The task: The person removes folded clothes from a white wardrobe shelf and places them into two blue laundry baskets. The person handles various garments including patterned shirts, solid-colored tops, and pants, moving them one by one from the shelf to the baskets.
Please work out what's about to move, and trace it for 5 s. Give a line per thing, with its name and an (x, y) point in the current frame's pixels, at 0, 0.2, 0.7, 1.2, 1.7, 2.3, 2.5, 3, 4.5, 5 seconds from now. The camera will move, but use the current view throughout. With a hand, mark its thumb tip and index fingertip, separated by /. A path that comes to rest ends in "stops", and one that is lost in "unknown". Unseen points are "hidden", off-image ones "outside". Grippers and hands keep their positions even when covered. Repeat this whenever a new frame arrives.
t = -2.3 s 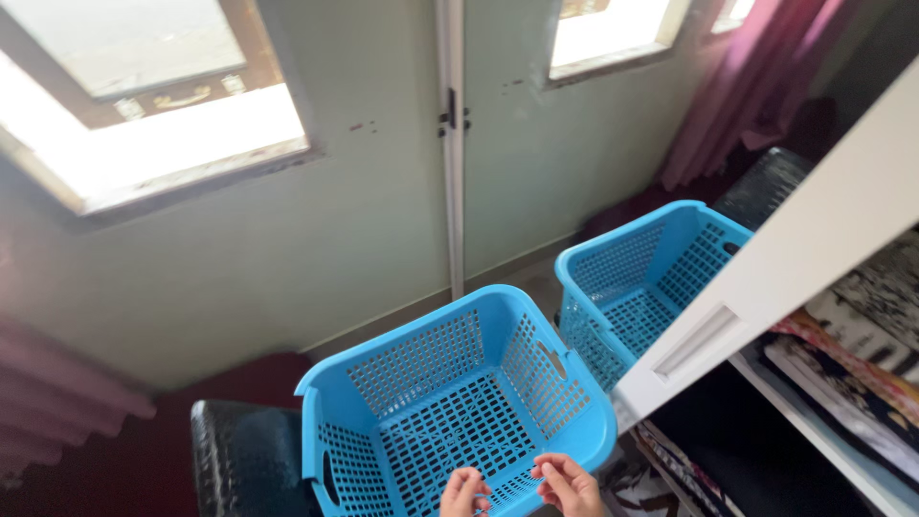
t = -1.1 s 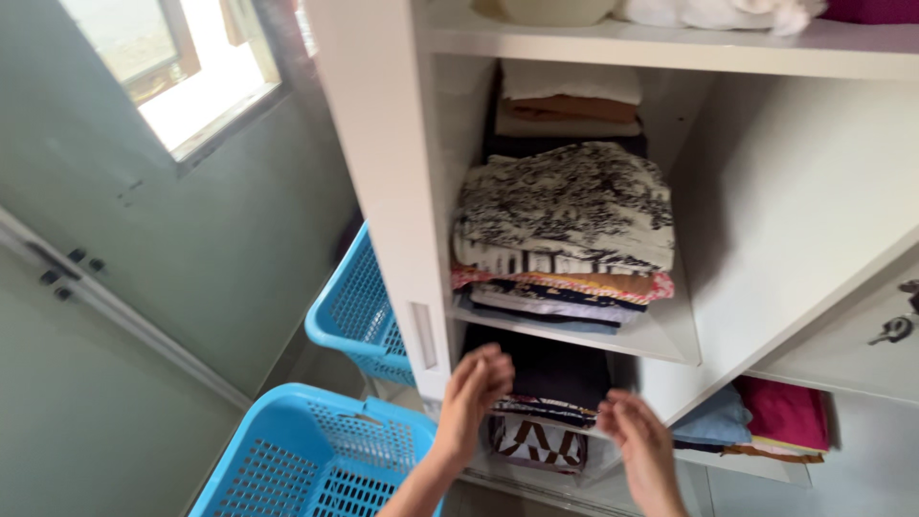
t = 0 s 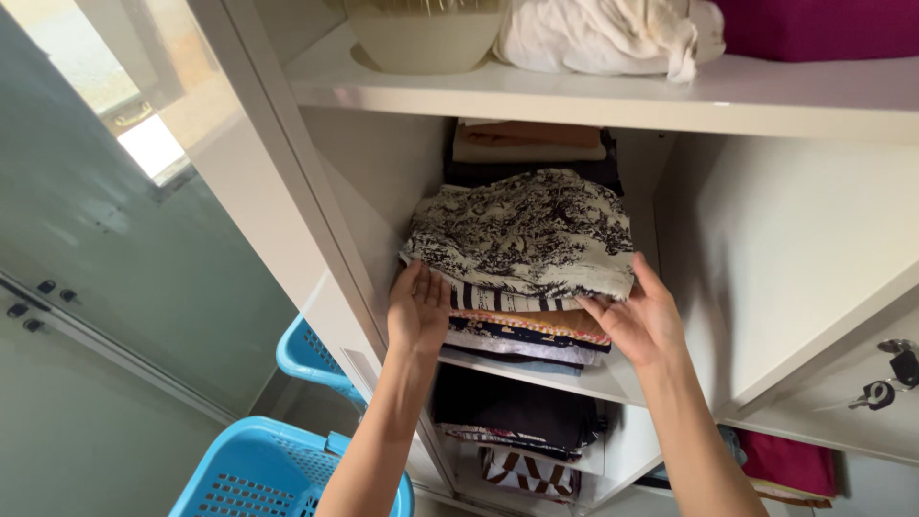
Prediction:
black-and-white patterned folded clothes: (520, 237) (516, 239) (516, 240) (519, 241) (506, 248) (512, 238) (503, 218) (505, 231) (550, 333) (461, 455)
left hand: (414, 265)/(421, 260) (416, 254)/(423, 260) (425, 247)/(402, 247) (417, 253)/(419, 257) (422, 305)/(408, 293) (451, 316)/(468, 300) (449, 265)/(473, 248) (401, 245)/(458, 220) (453, 346)/(467, 336) (343, 500)/(361, 467)
right hand: (634, 258)/(603, 258) (598, 256)/(584, 255) (596, 244)/(583, 251) (589, 249)/(591, 244) (573, 273)/(613, 241) (510, 283)/(511, 264) (514, 251)/(522, 226) (574, 293)/(555, 291) (651, 348)/(641, 334) (551, 418)/(544, 399)

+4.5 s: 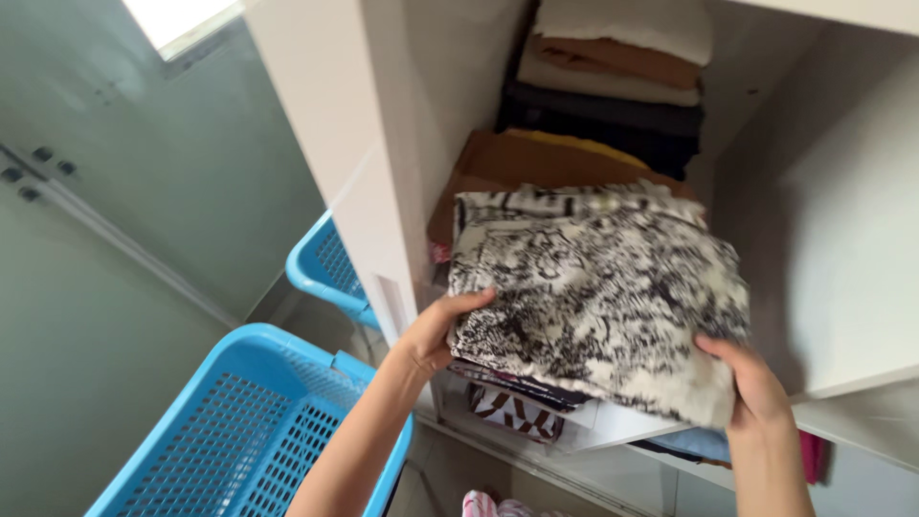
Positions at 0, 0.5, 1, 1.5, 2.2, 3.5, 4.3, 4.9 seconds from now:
black-and-white patterned folded clothes: (597, 304) (482, 416) (288, 469) (302, 479) (302, 480) (303, 460) stops
brown folded garment: (553, 169) (553, 169) (553, 169) (553, 169) (553, 169) (553, 169) (553, 169) (555, 225)
left hand: (492, 302)/(505, 293) (350, 446)/(369, 411) outside/(245, 513) outside outside (313, 486)/(308, 460) (476, 260)/(488, 252) (483, 237)/(483, 226)
right hand: (703, 338)/(689, 320) (579, 393)/(570, 370) (328, 404)/(326, 410) (324, 435)/(328, 428) (327, 420)/(324, 409) (431, 433)/(426, 414) (663, 311)/(649, 308) (654, 270)/(645, 257)

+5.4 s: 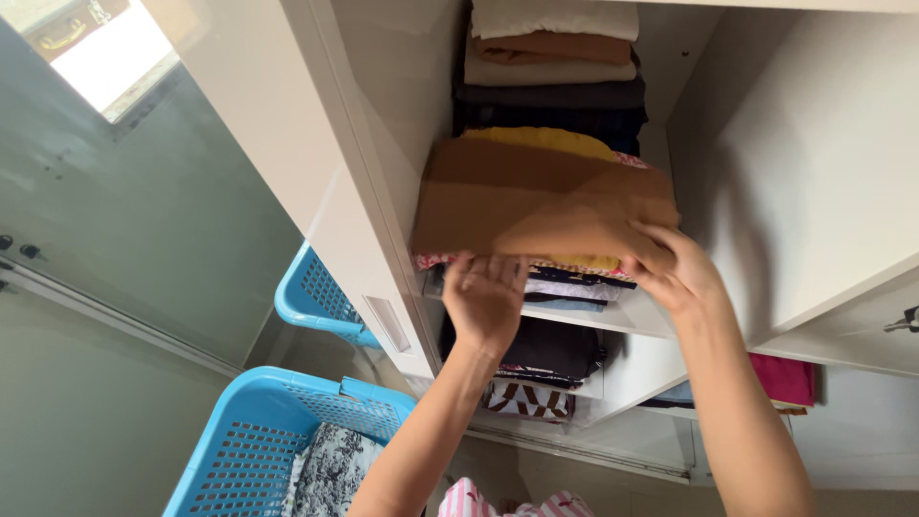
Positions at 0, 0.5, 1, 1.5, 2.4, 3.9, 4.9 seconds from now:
brown folded garment: (543, 201) (582, 238) (534, 362) (292, 461) (308, 490) (317, 459) (317, 459)
yellow daisy-print folded garment: (534, 141) (534, 141) (534, 141) (534, 141) (534, 141) (534, 141) (537, 198)
left hand: (464, 251)/(491, 240) (466, 234)/(499, 222) (357, 367)/(426, 352) (256, 513)/(257, 496) outside (447, 277)/(462, 263) (450, 221)/(455, 207)
right hand: (648, 228)/(638, 226) (678, 239)/(661, 232) (651, 335)/(639, 300) (357, 395)/(354, 381) (358, 452)/(339, 431) (609, 293)/(601, 275) (624, 213)/(619, 189)

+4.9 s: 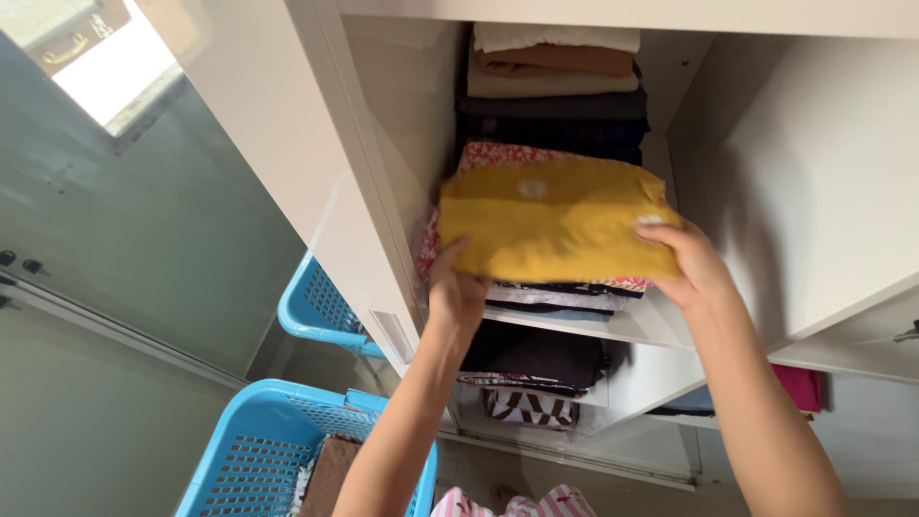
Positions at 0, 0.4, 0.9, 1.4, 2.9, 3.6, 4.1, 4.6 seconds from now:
yellow daisy-print folded garment: (557, 220) (560, 251) (503, 404) (309, 488) (343, 502) (331, 484) stops
red floral folded garment: (503, 158) (503, 158) (503, 158) (503, 158) (503, 158) (503, 158) (503, 158) (545, 143)
left hand: (462, 239)/(466, 224) (495, 271)/(499, 257) (426, 424)/(435, 400) outside outside (425, 408)/(429, 388) (463, 261)/(463, 248) (475, 205)/(479, 197)
right hand: (641, 229)/(634, 203) (629, 260)/(630, 236) (569, 379)/(556, 349) (350, 435)/(345, 432) (379, 496)/(368, 470) (503, 388)/(495, 375) (651, 264)/(638, 261) (676, 200)/(633, 207)

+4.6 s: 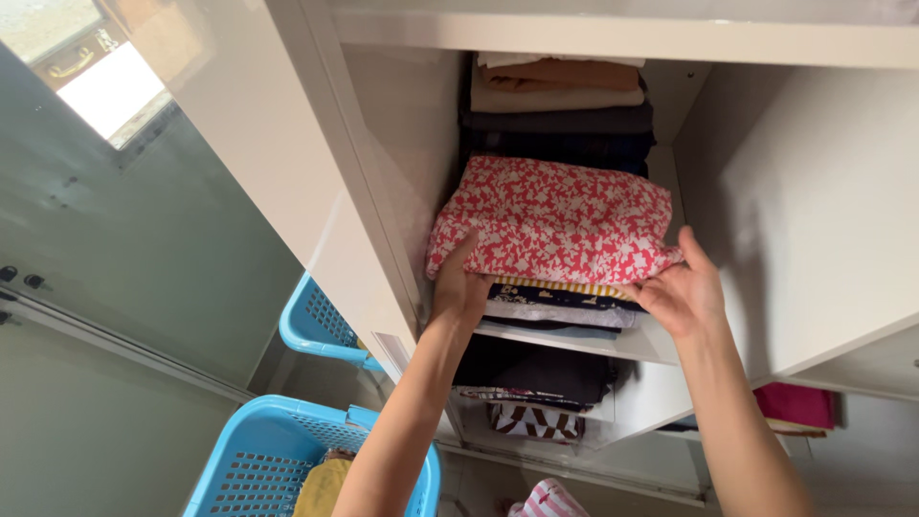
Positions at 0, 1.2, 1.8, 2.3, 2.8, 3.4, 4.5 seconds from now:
yellow daisy-print folded garment: (324, 488) (324, 488) (324, 488) (324, 488) (324, 488) outside outside
red floral folded garment: (554, 221) (364, 476) outside outside outside outside (341, 494)
left hand: (471, 233)/(475, 222) outside outside outside outside outside (313, 501)/outside
right hand: (683, 230)/(637, 234) (482, 427)/(463, 398) (344, 472)/(328, 470) (349, 478)/(341, 475) (341, 469)/(344, 438) (359, 470)/(383, 454) (396, 503)/(407, 512)

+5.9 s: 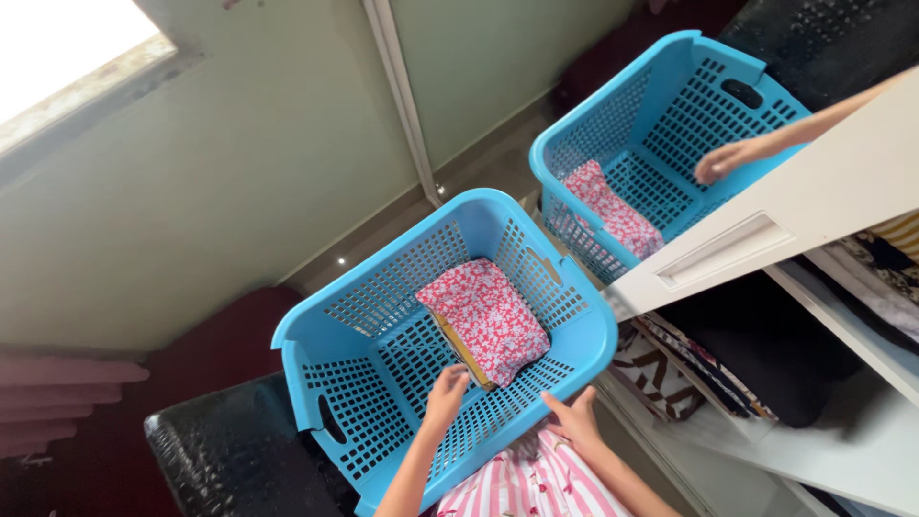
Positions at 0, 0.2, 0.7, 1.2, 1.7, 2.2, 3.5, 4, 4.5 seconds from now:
yellow striped folded garment: (899, 234) (899, 234) (899, 234) (899, 234) (901, 222) outside (495, 316) (486, 321) (488, 332)
left hand: (467, 375)/(464, 367) (471, 412)/(467, 401) (494, 370)/(491, 361) (819, 248)/(822, 238) (869, 185)/(850, 189) outside/(911, 187) (458, 269)/(463, 250) (466, 296)/(474, 266) (463, 332)/(483, 286)
right hand: (543, 393)/(570, 388) (530, 394)/(569, 387) (581, 368)/(614, 362) outside outside outside (512, 337)/(535, 321) (494, 343)/(527, 322) (488, 370)/(512, 322)

